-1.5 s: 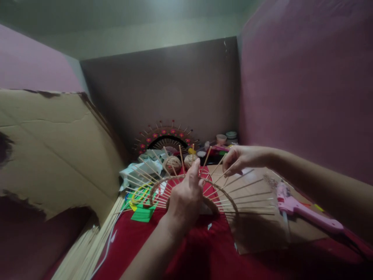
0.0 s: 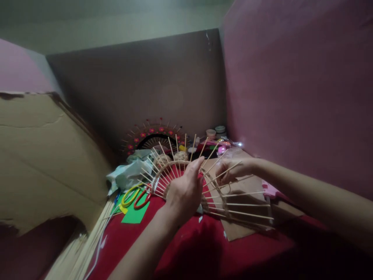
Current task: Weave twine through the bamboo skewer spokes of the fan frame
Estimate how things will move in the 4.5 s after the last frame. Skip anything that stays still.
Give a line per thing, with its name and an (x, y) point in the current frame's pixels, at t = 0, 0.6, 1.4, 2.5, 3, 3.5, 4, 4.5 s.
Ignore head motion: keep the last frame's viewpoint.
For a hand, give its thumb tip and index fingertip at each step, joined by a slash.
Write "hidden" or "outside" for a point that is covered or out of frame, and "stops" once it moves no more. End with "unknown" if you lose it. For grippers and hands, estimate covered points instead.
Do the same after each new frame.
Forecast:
bamboo skewer fan frame: (186, 180) (191, 178) (190, 171) (189, 168) (190, 174) (188, 175) (189, 175) (190, 169)
strand of brown twine: (214, 179) (213, 177) (218, 155) (215, 171) (212, 180) (211, 182) (212, 178) (214, 175)
left hand: (200, 178)/(203, 159) (203, 172)/(209, 167) (199, 165)/(201, 166) (198, 162)/(198, 159) (199, 170)/(200, 169) (200, 170)/(202, 163) (209, 183)/(218, 172) (208, 171)/(207, 176)
right hand: (223, 186)/(223, 188) (222, 185)/(224, 185) (233, 152)/(232, 152) (222, 179)/(220, 180) (226, 188)/(218, 190) (220, 188)/(211, 188) (219, 191)/(213, 191) (226, 183)/(218, 185)

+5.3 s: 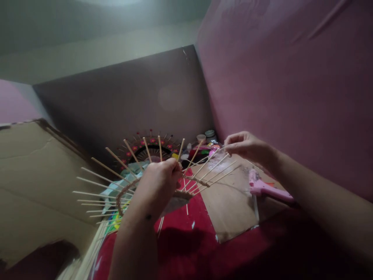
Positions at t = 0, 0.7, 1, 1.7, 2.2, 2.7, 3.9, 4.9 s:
bamboo skewer fan frame: (160, 184) (159, 180) (158, 178) (148, 178) (155, 176) (154, 177) (149, 178) (146, 179)
strand of brown twine: (207, 158) (204, 159) (201, 173) (209, 193) (211, 195) (214, 191) (203, 153) (208, 187)
left hand: (178, 173)/(178, 182) (178, 171)/(177, 178) (179, 171)/(177, 174) (169, 166)/(170, 170) (182, 161)/(187, 147) (188, 168)/(189, 172) (185, 168)/(186, 175) (183, 167)/(183, 173)
right hand: (224, 150)/(226, 151) (219, 152)/(221, 154) (209, 177)/(210, 176) (195, 173)/(193, 175) (196, 174)/(195, 175) (196, 174)/(192, 174) (220, 140)/(219, 143) (207, 182)/(193, 175)

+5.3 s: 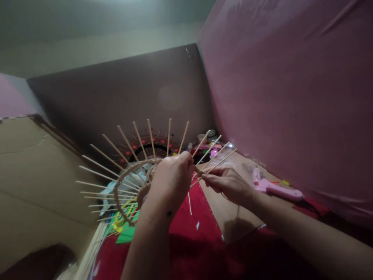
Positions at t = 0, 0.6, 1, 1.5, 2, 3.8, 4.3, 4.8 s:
bamboo skewer fan frame: (154, 177) (174, 178) (174, 177) (170, 171) (166, 171) (166, 172) (166, 172) (169, 177)
strand of brown twine: (237, 212) (221, 202) (225, 203) (215, 196) (221, 203) (221, 202) (222, 203) (224, 204)
left hand: (193, 166)/(192, 170) (200, 193)/(204, 202) (185, 191)/(186, 191) (180, 189)/(181, 191) (178, 189)/(179, 191) (180, 192)/(180, 193) unknown
right hand: (202, 176)/(201, 181) (207, 172)/(210, 172) (210, 170)/(211, 170) (208, 172)/(212, 174) (207, 173)/(208, 174) (207, 175)/(209, 176) (207, 176)/(209, 176) (207, 179)/(204, 179)

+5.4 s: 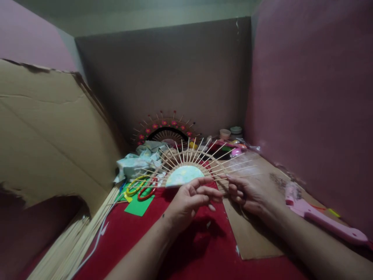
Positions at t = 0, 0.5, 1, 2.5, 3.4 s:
strand of brown twine: (241, 210) (242, 212) (242, 211) (242, 211) (230, 183)
left hand: (211, 200)/(213, 181) (210, 198)/(210, 185) (212, 191)/(207, 197) (211, 190)/(207, 199) (227, 171)/(223, 178)
right hand: (226, 177)/(224, 177) (226, 178)/(224, 177) (227, 175)/(229, 179) (229, 175)/(231, 181) (225, 171)/(224, 189)

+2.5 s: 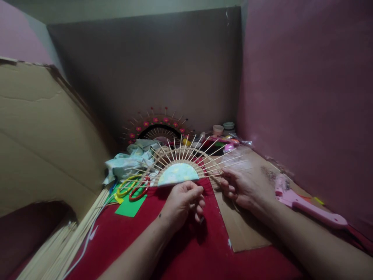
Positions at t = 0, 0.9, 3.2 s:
bamboo skewer fan frame: (178, 163) (176, 159) (167, 163)
strand of brown twine: (234, 205) (222, 179) (222, 164)
left hand: (203, 187)/(200, 196) (220, 167)/(216, 174) (212, 177)/(209, 177)
right hand: (221, 171)/(223, 176) (218, 167)/(217, 185) (225, 167)/(230, 167)

